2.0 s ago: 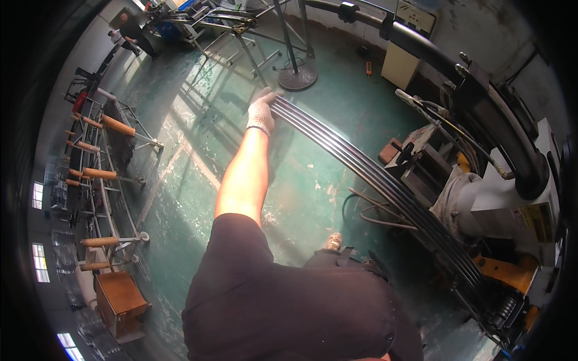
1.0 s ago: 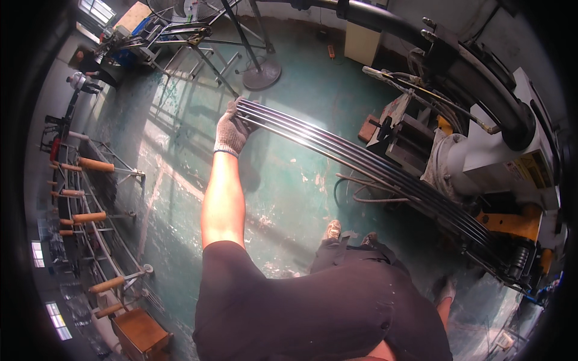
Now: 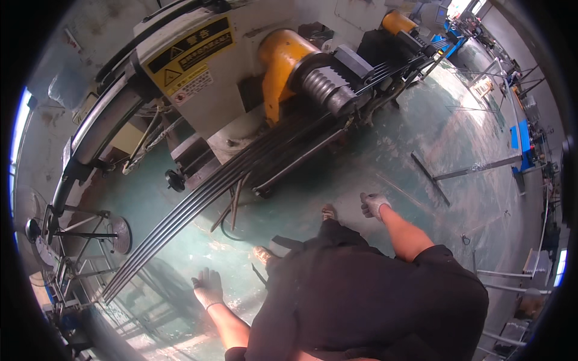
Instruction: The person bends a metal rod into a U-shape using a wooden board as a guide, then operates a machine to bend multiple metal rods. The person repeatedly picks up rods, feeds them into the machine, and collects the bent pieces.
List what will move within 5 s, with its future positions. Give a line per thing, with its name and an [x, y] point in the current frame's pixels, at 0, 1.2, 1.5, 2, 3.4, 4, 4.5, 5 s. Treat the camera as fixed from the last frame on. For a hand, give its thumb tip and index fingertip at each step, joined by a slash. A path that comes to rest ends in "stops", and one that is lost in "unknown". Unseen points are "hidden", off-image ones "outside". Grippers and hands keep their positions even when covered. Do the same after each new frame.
bundle of dark metal rods: [284, 135] [284, 135] [284, 135] [284, 135] [341, 87] [364, 81] [348, 77] [345, 76]
left hand: [192, 278]/[200, 269] [288, 208]/[291, 205] [323, 179]/[320, 181] [266, 235]/[269, 232] [70, 125]/[48, 125] unknown
right hand: [360, 194]/[361, 201] [384, 146]/[386, 152] [390, 143]/[392, 149] [412, 160]/[414, 163] [426, 18]/[432, 14] outside outside outside

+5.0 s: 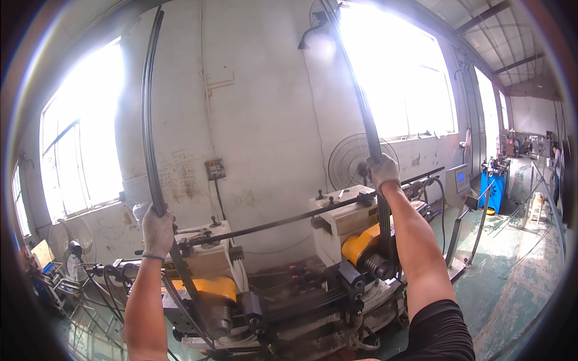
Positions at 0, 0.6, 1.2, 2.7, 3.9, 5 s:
bundle of dark metal rods: [298, 309] [301, 309] [304, 308] [304, 349] hidden [488, 306]
left hand: [169, 215]/[167, 205] [167, 217]/[166, 210] [166, 233]/[164, 229] [131, 308]/[128, 291] outside unknown
right hand: [369, 158]/[372, 161] [370, 157]/[372, 161] [384, 173]/[386, 171] [398, 299]/[393, 299] unknown

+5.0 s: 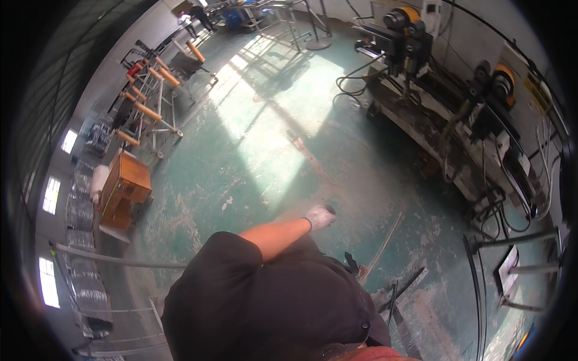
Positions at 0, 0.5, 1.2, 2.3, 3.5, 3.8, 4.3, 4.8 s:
left hand: [333, 218]/[332, 215] [265, 206]/[267, 206] [231, 143]/[233, 145] [182, 90]/[182, 91] [159, 70]/[157, 72] [161, 71]/[159, 73] stops
right hand: [397, 308]/[400, 310] [395, 219]/[397, 220] [320, 129]/[322, 130] [255, 80]/[257, 82] [193, 47]/[195, 45] stops

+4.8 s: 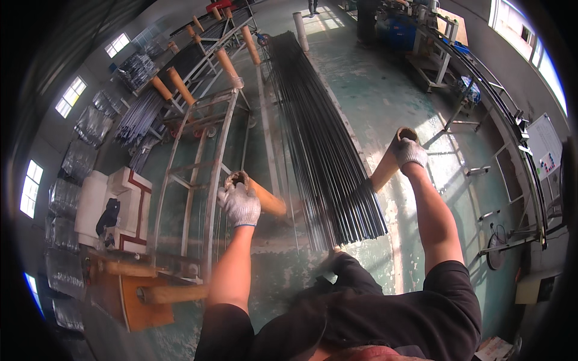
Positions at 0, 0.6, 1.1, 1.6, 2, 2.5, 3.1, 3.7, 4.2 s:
rod cart with cardboard-sleeved posts: [314, 140] [322, 168] [339, 197] [343, 241] [350, 288] [360, 312] [362, 309] [359, 311] [360, 307]
left hand: [250, 189]/[243, 189] [260, 236]/[251, 235] [268, 281]/[258, 279] [279, 330]/[270, 330] [285, 359]/outside outside outside outside outside
right hand: [397, 144]/[402, 145] [414, 182]/[420, 181] [427, 229]/[430, 226] [443, 268]/[446, 261] [448, 299]/[450, 292] [446, 324]/[449, 319] [391, 346]/[400, 342] [389, 352]/[391, 349] [385, 353]/[389, 351]

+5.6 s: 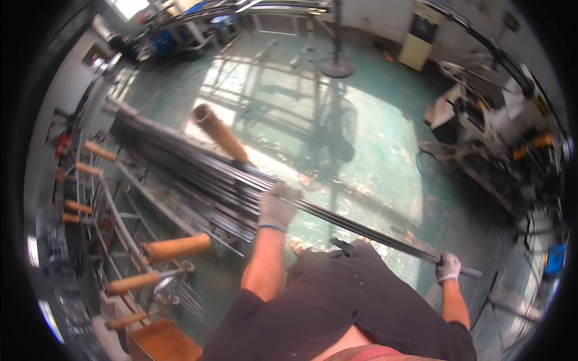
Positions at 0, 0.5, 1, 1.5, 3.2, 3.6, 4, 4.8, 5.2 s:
bundle of dark metal rods: [303, 206] [397, 175] [455, 142] [496, 143] [521, 177] [530, 179] stops
left hand: [280, 180]/[281, 183] [334, 69]/[344, 67] [449, 80]/[450, 78] [476, 72]/[476, 72] [498, 120]/[495, 117] [499, 113]/[500, 114] [495, 117]/[492, 114] [485, 105]/[485, 107] [476, 99]/[476, 100]
right hand: [442, 263]/[443, 262] [483, 235]/[484, 233] [507, 185]/[508, 181] [540, 192]/[537, 190] [543, 178]/[540, 179] [548, 183]/[544, 183] [550, 186]/[546, 187] stops

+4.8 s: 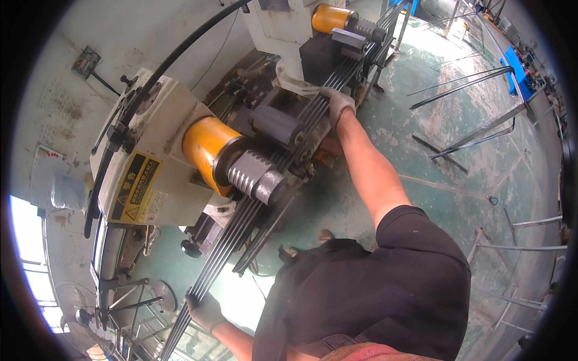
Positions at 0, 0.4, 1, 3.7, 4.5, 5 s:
bundle of dark metal rods: [307, 119] [310, 117] [308, 116] [281, 153] stops
left hand: [185, 296]/[187, 291] [181, 302]/[182, 297] [182, 300]/[181, 297] [239, 321]/[245, 312] [284, 233]/[286, 233] [283, 236]/[286, 238]
right hand: [324, 85]/[327, 92] [332, 73]/[332, 83] [330, 72]/[327, 82] [362, 232]/[364, 234] [408, 206]/[409, 210] [378, 157]/[381, 161]

